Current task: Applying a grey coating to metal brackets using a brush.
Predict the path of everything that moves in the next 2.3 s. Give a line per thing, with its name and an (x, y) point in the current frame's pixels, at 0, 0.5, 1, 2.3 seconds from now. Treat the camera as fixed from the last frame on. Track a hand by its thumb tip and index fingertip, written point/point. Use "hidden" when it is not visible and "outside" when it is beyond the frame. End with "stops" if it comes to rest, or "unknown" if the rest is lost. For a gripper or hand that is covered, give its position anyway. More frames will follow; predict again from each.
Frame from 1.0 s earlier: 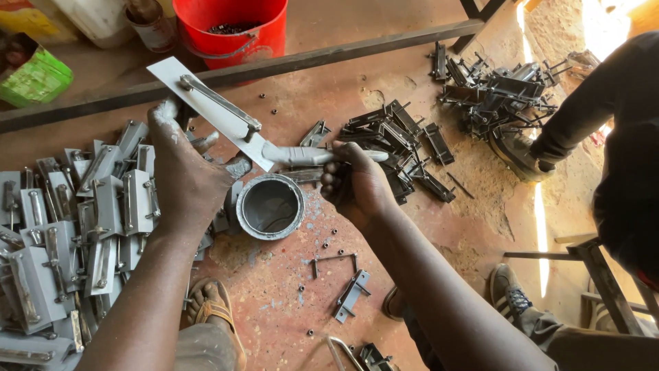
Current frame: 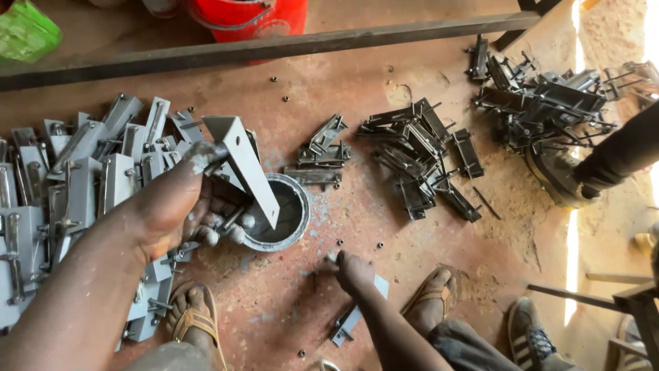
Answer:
grey metal angle bracket: (245, 170) (252, 155) (269, 161) (277, 180)
paint-covered brush: (331, 262) (326, 256) (414, 206) (356, 223)
metal bar with two bolts: hidden hidden (384, 173) (321, 185)
left hand: (216, 148)/(240, 186) (218, 125)/(270, 189) (251, 131)/(298, 199) (262, 142)/(301, 204)
right hand: (336, 272)/(341, 263) (340, 263)/(338, 258) (388, 179)/(387, 170) (324, 180)/(329, 188)

